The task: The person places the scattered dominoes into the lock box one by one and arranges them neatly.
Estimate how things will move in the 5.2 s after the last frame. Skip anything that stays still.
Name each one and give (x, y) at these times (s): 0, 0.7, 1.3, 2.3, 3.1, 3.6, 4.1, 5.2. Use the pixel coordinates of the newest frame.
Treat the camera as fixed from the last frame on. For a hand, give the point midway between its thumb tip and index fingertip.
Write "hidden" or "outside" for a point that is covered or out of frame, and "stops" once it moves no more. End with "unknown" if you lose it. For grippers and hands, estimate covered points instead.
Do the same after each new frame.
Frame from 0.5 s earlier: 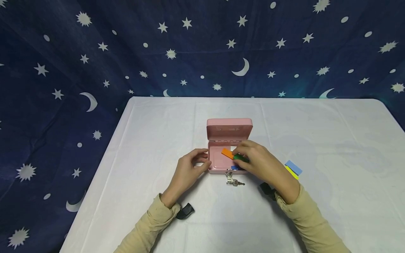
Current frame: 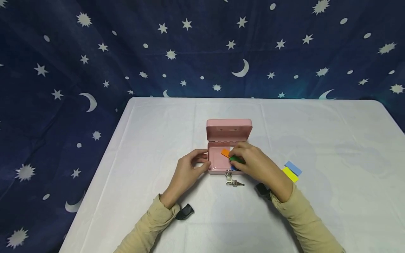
right hand: (232, 162) (231, 163) (231, 164) (246, 161) (259, 161) (270, 164) (278, 167) (285, 171)

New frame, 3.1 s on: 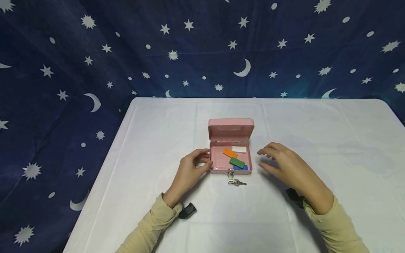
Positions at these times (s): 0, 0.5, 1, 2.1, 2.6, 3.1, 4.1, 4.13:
yellow domino: (293, 173) (293, 173) (293, 173) (290, 171) (289, 172) (289, 173) (284, 168) (284, 167)
right hand: (261, 160) (272, 163) (280, 167) (287, 171) (286, 171) (285, 173) (282, 170) (281, 169)

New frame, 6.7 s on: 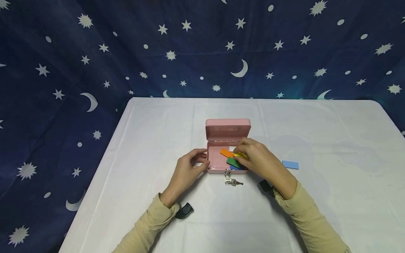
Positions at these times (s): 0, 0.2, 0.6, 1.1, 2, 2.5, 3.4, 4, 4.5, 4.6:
right hand: (236, 157) (235, 157) (233, 156) (232, 156) (235, 155) (244, 156) (260, 156) (269, 160) (277, 162) (278, 163)

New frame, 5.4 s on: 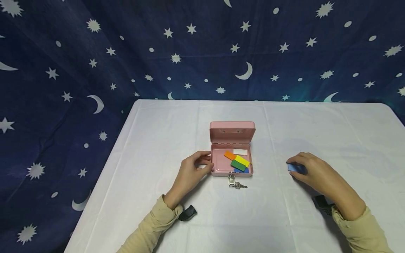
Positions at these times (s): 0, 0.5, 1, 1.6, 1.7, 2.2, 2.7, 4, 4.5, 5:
light blue domino: (296, 168) (295, 168) (287, 163) (273, 158) (270, 158) (259, 157) (251, 157) (237, 160) stops
right hand: (292, 169) (292, 170) (285, 164) (269, 159) (266, 159) (255, 157) (247, 157) (235, 161) stops

